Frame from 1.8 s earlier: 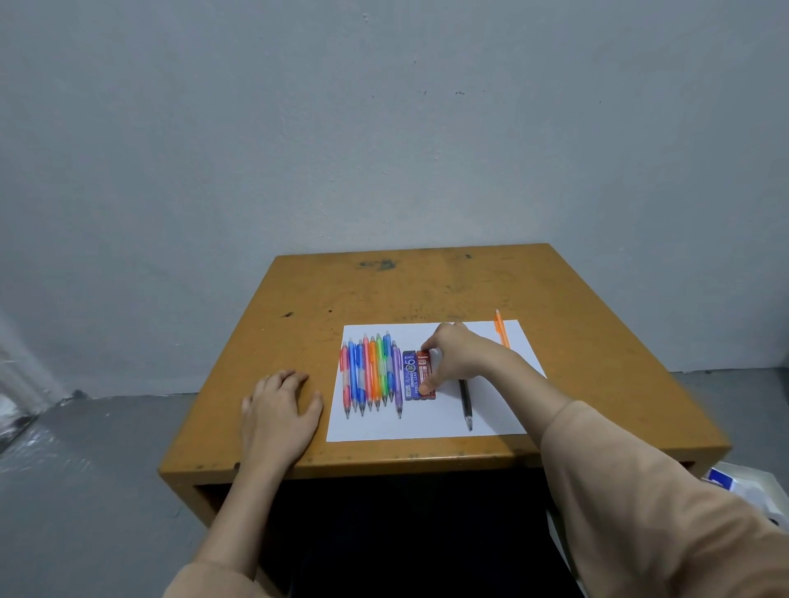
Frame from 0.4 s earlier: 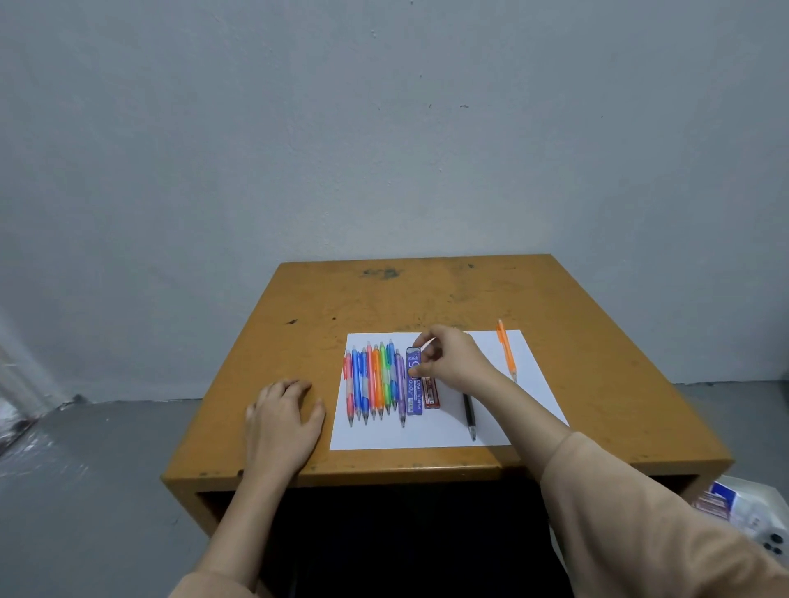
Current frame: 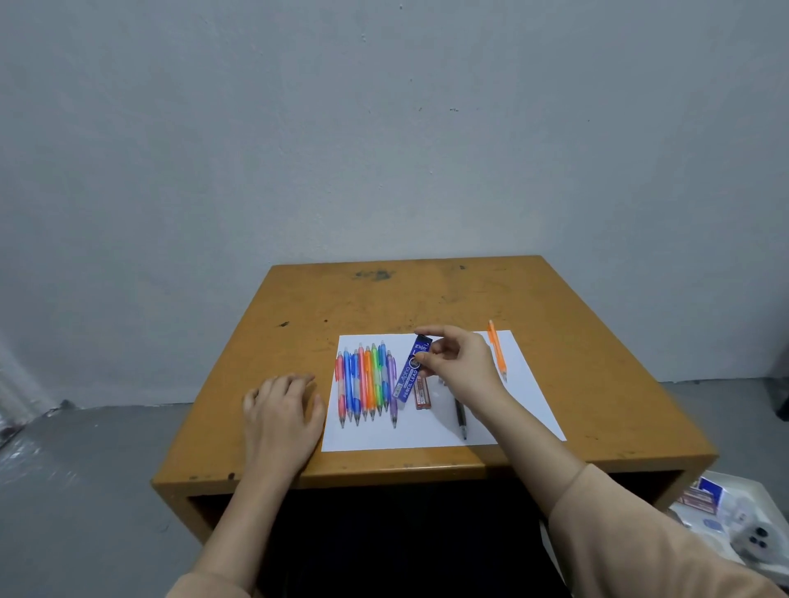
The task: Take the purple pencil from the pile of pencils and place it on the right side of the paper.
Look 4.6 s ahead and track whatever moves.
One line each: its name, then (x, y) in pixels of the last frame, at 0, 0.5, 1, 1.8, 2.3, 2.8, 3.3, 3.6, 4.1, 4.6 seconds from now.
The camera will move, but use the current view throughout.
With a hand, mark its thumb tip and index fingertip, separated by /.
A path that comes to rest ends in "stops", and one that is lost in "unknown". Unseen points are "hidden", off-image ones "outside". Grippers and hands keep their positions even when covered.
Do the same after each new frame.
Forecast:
blue pencil lead case: (412, 367) (411, 372) (403, 369) (408, 370) (406, 368) (437, 348) (434, 351) (415, 368) stops
left hand: (319, 390)/(310, 372) (416, 393)/(399, 366) (391, 385)/(390, 357) (395, 388)/(391, 359) (393, 385)/(389, 356) (391, 377)/(391, 353) (363, 364)/(403, 366) (355, 368)/(402, 379) stops
right hand: (416, 348)/(414, 331) (426, 355)/(426, 338) (438, 363)/(428, 342) (449, 361)/(434, 343) (444, 348)/(429, 341) (436, 351)/(439, 330) (446, 360)/(437, 301) (432, 374)/(409, 334) (438, 380)/(412, 354) (436, 367)/(407, 341)

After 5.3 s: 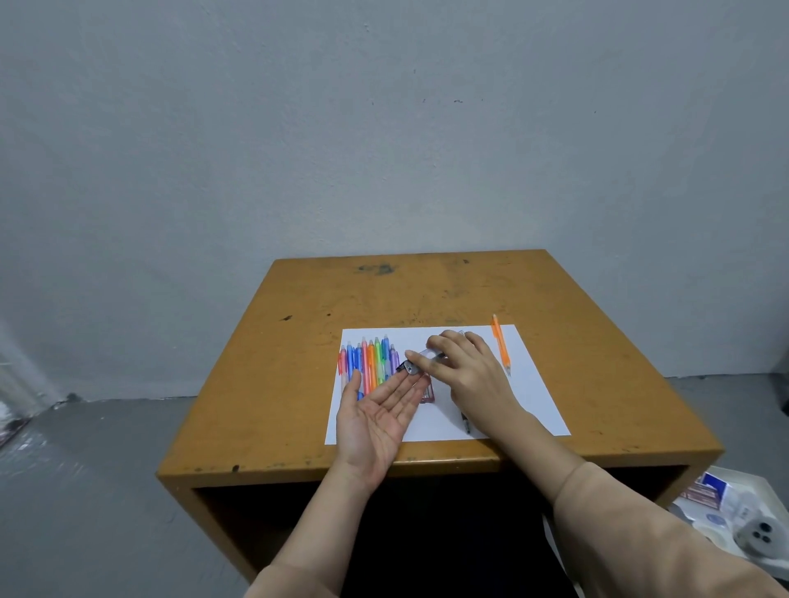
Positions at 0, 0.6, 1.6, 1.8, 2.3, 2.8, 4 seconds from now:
blue pencil lead case: (417, 364) (417, 365) (420, 360) (420, 363) (421, 366) (433, 362) (445, 355)
left hand: (359, 367)/(406, 376) (360, 367)/(407, 377) (389, 371)/(410, 375) (404, 375)/(411, 374) (407, 379)/(407, 379) (400, 376)/(402, 376) (388, 380)/(391, 369)
right hand: (444, 357)/(413, 342) (444, 366)/(412, 343) (446, 359)/(416, 325) (447, 358)/(419, 332) (444, 365)/(418, 337) (451, 373)/(431, 334) (463, 362)/(446, 328)

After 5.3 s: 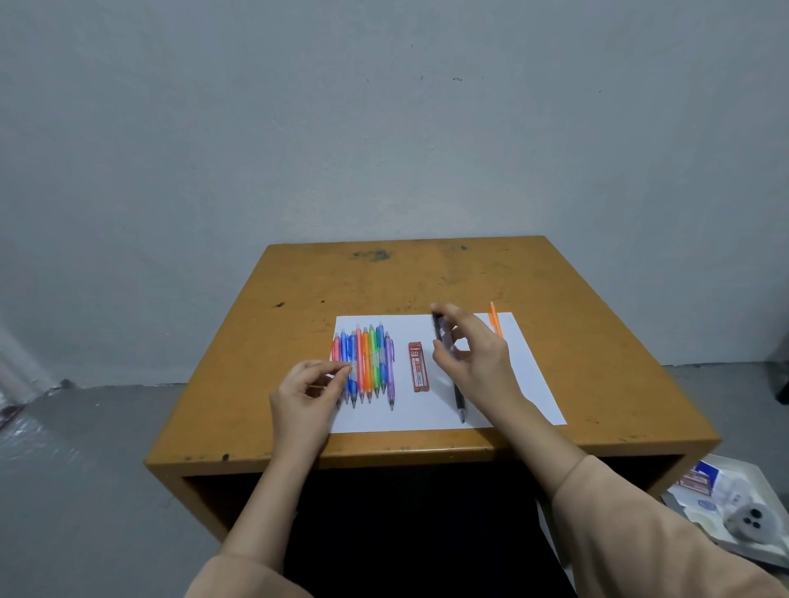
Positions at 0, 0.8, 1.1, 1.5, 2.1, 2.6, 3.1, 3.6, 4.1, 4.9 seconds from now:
blue pencil lead case: (444, 333) (422, 319) (405, 356) (402, 365) stops
black mechanical pencil: (459, 395) (459, 395) (459, 395) (459, 395) (459, 395) (459, 395) (457, 385) (459, 376) (439, 336) (437, 355)
right hand: (431, 343)/(434, 307) (424, 306)/(420, 279) (400, 339)/(391, 322) (394, 347)/(385, 326) (399, 349)/(389, 332) (424, 323)/(415, 308) (452, 363)/(462, 352) (447, 356)/(457, 341) (435, 330)/(430, 311) (412, 365)/(404, 344)

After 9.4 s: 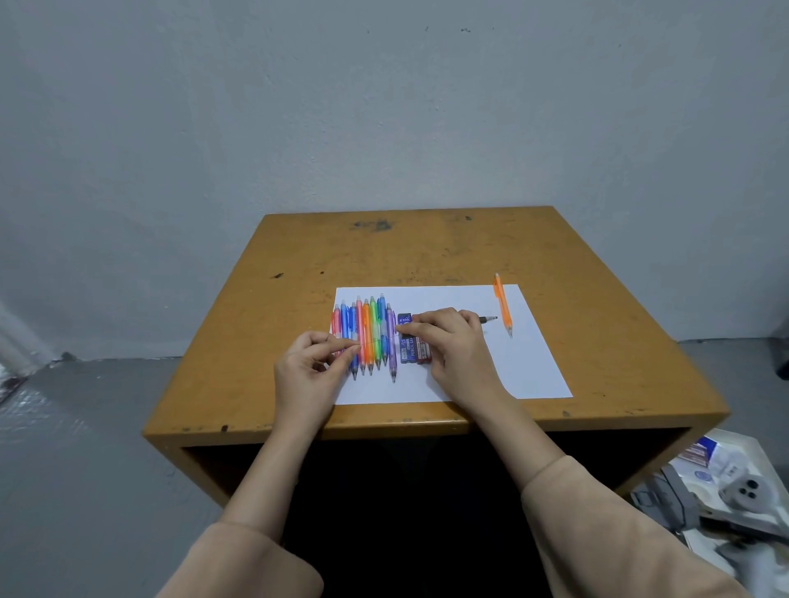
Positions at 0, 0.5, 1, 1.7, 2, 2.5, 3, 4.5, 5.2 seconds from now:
black mechanical pencil: (448, 325) (448, 325) (448, 326) (444, 328) (444, 328) (456, 322) (456, 322) (387, 295) (375, 316)
left hand: (354, 350)/(353, 337) (355, 350)/(354, 338) (354, 349)/(352, 337) (360, 350)/(359, 337) (375, 349)/(373, 329) (392, 342)/(366, 315) (422, 343)/(401, 305) (370, 337)/(355, 308) (372, 347)/(363, 322)
right hand: (421, 347)/(405, 323) (420, 347)/(404, 323) (417, 345)/(407, 321) (416, 350)/(403, 325) (419, 346)/(403, 323) (422, 336)/(417, 313) (419, 335)/(418, 314) (392, 287)/(388, 262) (411, 296)/(411, 274)

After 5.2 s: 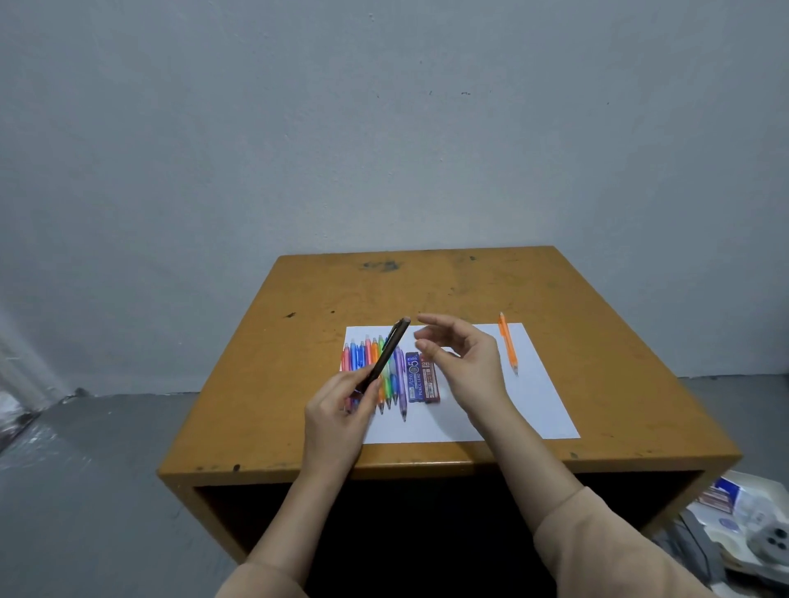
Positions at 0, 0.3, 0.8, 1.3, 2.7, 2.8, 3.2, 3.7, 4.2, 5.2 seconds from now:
tiny pencil eraser: hidden (456, 376) (455, 374) (452, 346) (430, 343) (429, 343) (426, 344) (422, 334) (418, 330) hidden
small clear pencil cap: hidden (449, 371) (449, 371) (449, 371) (449, 371) (449, 371) (449, 371) (449, 371) (447, 370) (432, 334)
right hand: (418, 338)/(417, 317) (473, 359)/(463, 347) (456, 367)/(461, 364) (453, 344)/(453, 343) (435, 347)/(432, 337) (434, 346)/(432, 339) (428, 347)/(429, 343) (449, 353)/(439, 336) (451, 366)/(445, 359) (440, 331)/(436, 321)

